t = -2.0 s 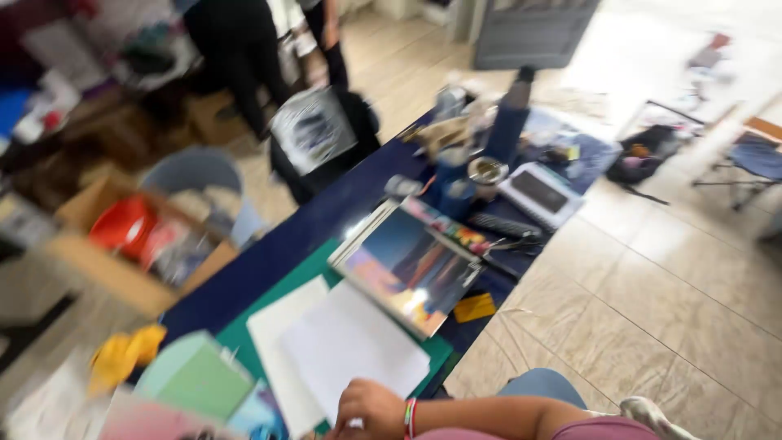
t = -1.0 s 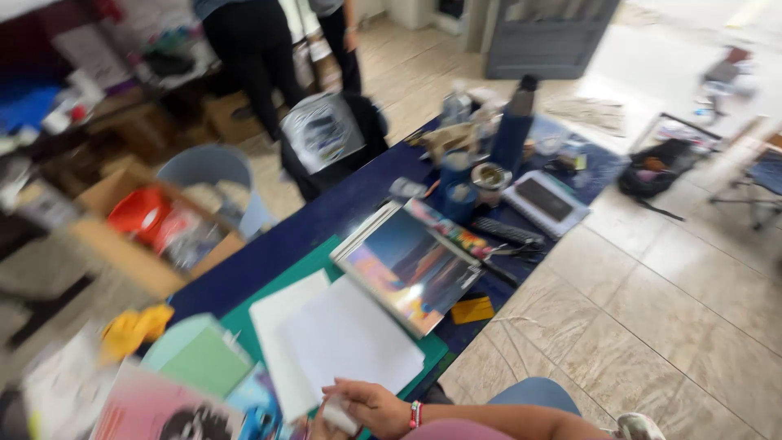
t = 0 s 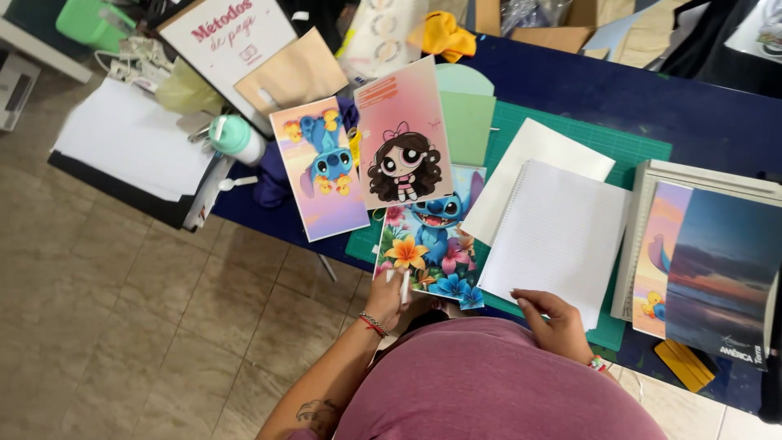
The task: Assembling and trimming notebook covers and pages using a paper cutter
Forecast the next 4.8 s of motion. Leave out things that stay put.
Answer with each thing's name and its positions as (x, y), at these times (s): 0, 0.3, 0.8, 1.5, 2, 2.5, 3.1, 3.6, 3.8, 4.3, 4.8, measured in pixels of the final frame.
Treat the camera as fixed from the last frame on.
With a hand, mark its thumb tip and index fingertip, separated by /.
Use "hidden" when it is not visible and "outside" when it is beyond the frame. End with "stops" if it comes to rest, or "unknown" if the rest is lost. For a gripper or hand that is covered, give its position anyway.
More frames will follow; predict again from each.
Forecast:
white paper scrap: (400, 284) (351, 276) (306, 273) hidden hidden hidden hidden hidden hidden hidden hidden
Stitch with ducklings printed sheet: (528, 159) (528, 159) (528, 158) (526, 157) (539, 146) (547, 163) (525, 212) (714, 274) outside (717, 286) (702, 281)
Stitch with ducklings notebook cover: (660, 259) (660, 259) (660, 259) (660, 259) (660, 259) (660, 259) (660, 259) (660, 259) (660, 259) (676, 249) (703, 239)
left hand: (401, 265)/(406, 274) (350, 271)/(360, 292) (268, 278)/(271, 299) (317, 274)/(314, 280) (358, 265)/(352, 258) (530, 236)/(548, 188) (485, 199)/(486, 187) (566, 276)/(562, 277) (624, 296)/(603, 294) (647, 300)/(631, 295) (677, 282)/(664, 250)
right hand: (518, 300)/(513, 289) (541, 265)/(543, 255) (581, 170)/(607, 153) (575, 172)/(600, 147) (604, 138)/(612, 138) (607, 243)/(614, 199) (592, 294)/(607, 267) (765, 353)/(767, 348) outside outside (777, 325)/(771, 324)

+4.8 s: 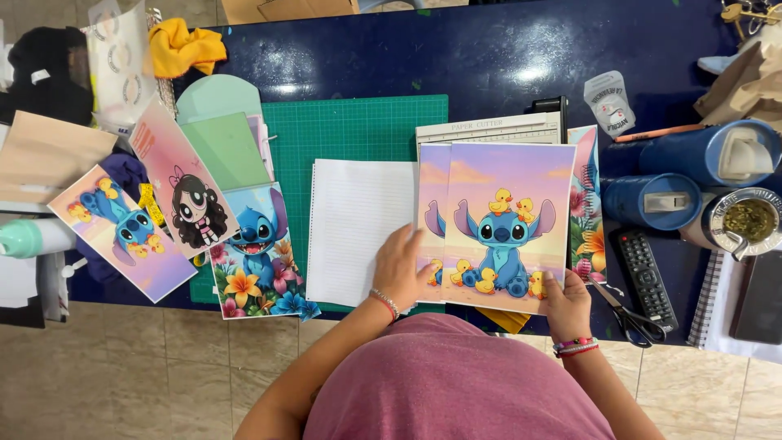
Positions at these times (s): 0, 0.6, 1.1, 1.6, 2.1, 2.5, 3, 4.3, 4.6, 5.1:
Stitch with ducklings printed sheet: (506, 227) (509, 226) (507, 225) (496, 217) (477, 217) stops
Stitch with ducklings notebook cover: (433, 222) (437, 213) (436, 213) (427, 208) (419, 188) (419, 187) (417, 191) (415, 194) stops
left hand: (435, 263)/(424, 231) (454, 277)/(455, 210) (456, 276)/(456, 210) (453, 274)/(449, 209) (441, 257)/(429, 211) (445, 256)/(428, 214) (446, 264)/(436, 214) (440, 270)/(437, 217) stops
right hand: (546, 270)/(546, 267) (543, 272)/(550, 267) (544, 273)/(564, 256) (540, 267)/(558, 247) (525, 267)/(542, 244) (520, 267)/(540, 240) stops

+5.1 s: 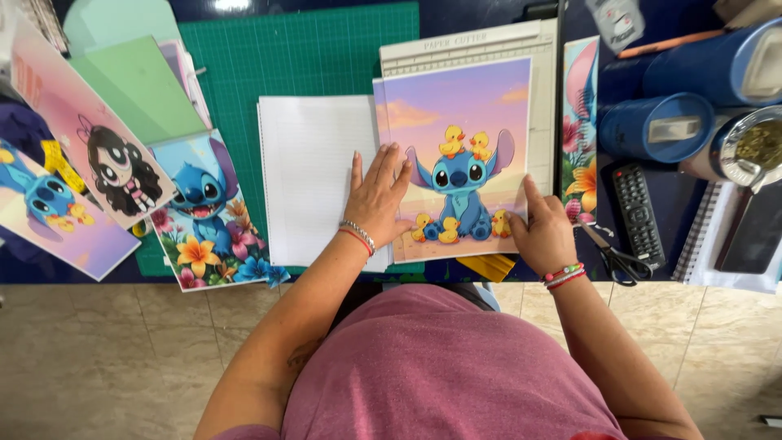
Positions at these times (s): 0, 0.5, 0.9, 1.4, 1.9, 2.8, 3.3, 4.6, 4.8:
Stitch with ducklings printed sheet: (458, 161) (458, 163) (457, 161) (457, 162) (462, 164) (458, 168) (453, 165) (540, 314) (554, 311)
stack of lined notebook pages: (315, 180) (315, 180) (315, 180) (315, 180) (315, 180) (315, 180) (315, 180) (340, 193) (338, 194)
Stitch with ducklings notebook cover: (382, 141) (373, 155) (369, 153) (369, 158) (389, 159) (393, 174) (394, 169) (581, 269) (585, 268)
left hand: (415, 227)/(411, 165) (416, 227)/(412, 165) (417, 226)/(413, 164) (419, 226)/(412, 165) (414, 229)/(406, 156) (400, 203)/(376, 178) (391, 204)/(378, 187) (297, 199)/(297, 187) (293, 197)/(295, 178)
right hand: (509, 215)/(529, 178) (443, 159)/(480, 91) (438, 153)/(480, 83) (439, 156)/(479, 85) (437, 154)/(477, 84) (496, 153)/(540, 103) (495, 145)/(513, 133) (556, 371)/(581, 366) (578, 372)/(602, 371)

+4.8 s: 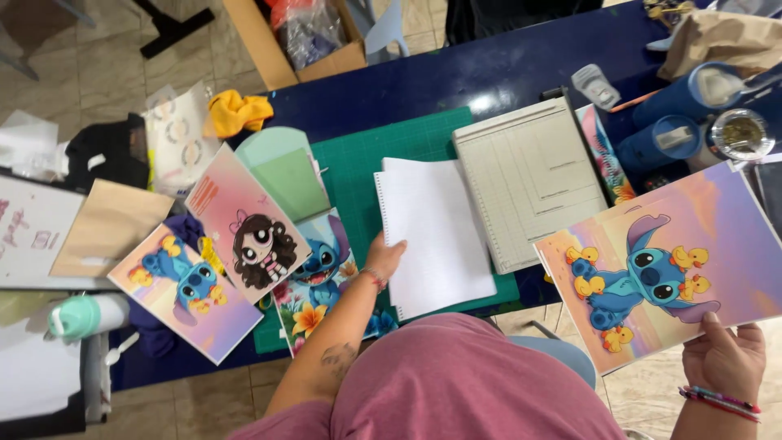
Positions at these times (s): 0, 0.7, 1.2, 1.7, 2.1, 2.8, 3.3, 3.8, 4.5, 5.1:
Stitch with ducklings printed sheet: (660, 269) (547, 239) (481, 222) (423, 250) (409, 240) (346, 339) (322, 411) (340, 407) (328, 419) outside
stack of lined notebook pages: (434, 238) (555, 192) (562, 181) stops
sunset notebook cover: hidden hidden hidden (438, 323) (402, 346) stops
Stitch with ducklings notebook cover: (660, 273) (519, 251) (422, 236) (330, 284) (258, 369) stops
left hand: (404, 240)/(400, 229) (520, 194)/(510, 187) (381, 247)/(398, 247) (366, 295)/(359, 282) (342, 220)/(325, 198) (289, 296)/(298, 278) (277, 362)/(288, 340) (292, 349)/(301, 328) (280, 388)/(288, 349) outside

